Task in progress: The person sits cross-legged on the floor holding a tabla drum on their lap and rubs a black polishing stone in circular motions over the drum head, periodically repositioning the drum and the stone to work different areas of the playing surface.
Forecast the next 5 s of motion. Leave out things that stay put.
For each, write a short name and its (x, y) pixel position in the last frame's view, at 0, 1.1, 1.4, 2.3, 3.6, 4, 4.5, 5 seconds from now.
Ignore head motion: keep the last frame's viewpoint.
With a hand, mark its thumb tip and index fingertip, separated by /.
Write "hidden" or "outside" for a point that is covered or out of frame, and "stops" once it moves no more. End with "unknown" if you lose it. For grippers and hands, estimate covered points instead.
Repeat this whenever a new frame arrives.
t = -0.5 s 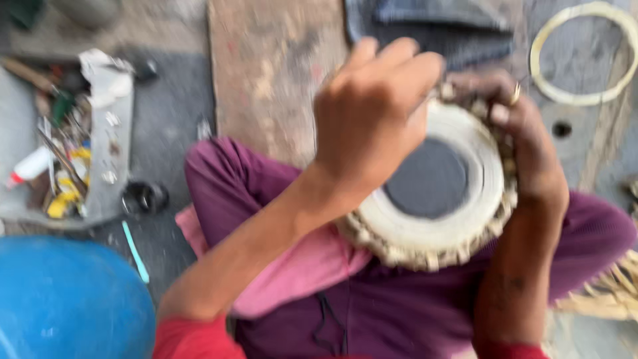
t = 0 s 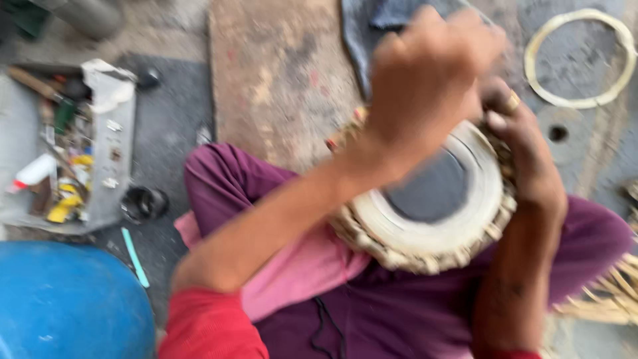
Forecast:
tabla drum: (424, 184) (416, 186) (398, 178) (395, 173) (404, 176) (400, 177) (402, 170) (402, 170)
thin curved metal strip: hidden (504, 91) (498, 90) (485, 87) (500, 78) (499, 82) (492, 82) (492, 82)
left hand: (499, 90)/(491, 106) (492, 83)/(488, 100) (494, 112)/(487, 130) (454, 123)/(448, 141) (450, 146)/(447, 165) (411, 186)/(406, 208) (409, 224)/(387, 206) (271, 240)/(287, 221)
right hand: (492, 116)/(467, 106) (556, 88)/(475, 87) (521, 93)/(482, 84) (503, 80)/(450, 80) (505, 90)/(458, 96) (512, 84)/(462, 100) (486, 99)/(474, 96) (324, 232)/(322, 196)

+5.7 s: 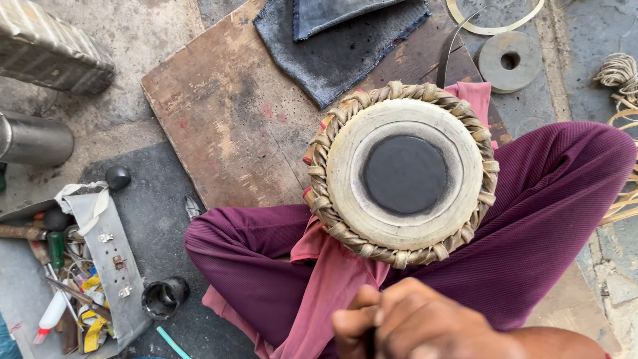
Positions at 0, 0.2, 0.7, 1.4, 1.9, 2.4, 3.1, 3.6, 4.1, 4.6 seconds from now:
tabla drum: (404, 175) (404, 175) (404, 175) (401, 171) (413, 157) (416, 150) (427, 135) (427, 134) (417, 129) (417, 128)
black polishing stone: (371, 341) (424, 341) (495, 286) hidden hidden hidden hidden hidden hidden hidden
left hand: (425, 332)/(400, 308) (445, 340)/(413, 312) (462, 310)/(430, 286) (405, 242)/(369, 194) (398, 216)/(341, 177) (404, 206)/(332, 179) (411, 196)/(348, 174) (412, 204)/(356, 185) (412, 199)/(360, 182) (412, 193)/(361, 181)
right hand: (420, 355)/(407, 357) (480, 345)/(458, 317) outside/(551, 245) (440, 109)/(422, 94) (400, 101)/(406, 60) (369, 73)/(371, 31) (379, 37)/outside (371, 25)/(376, 11) outside (355, 32)/(372, 29)

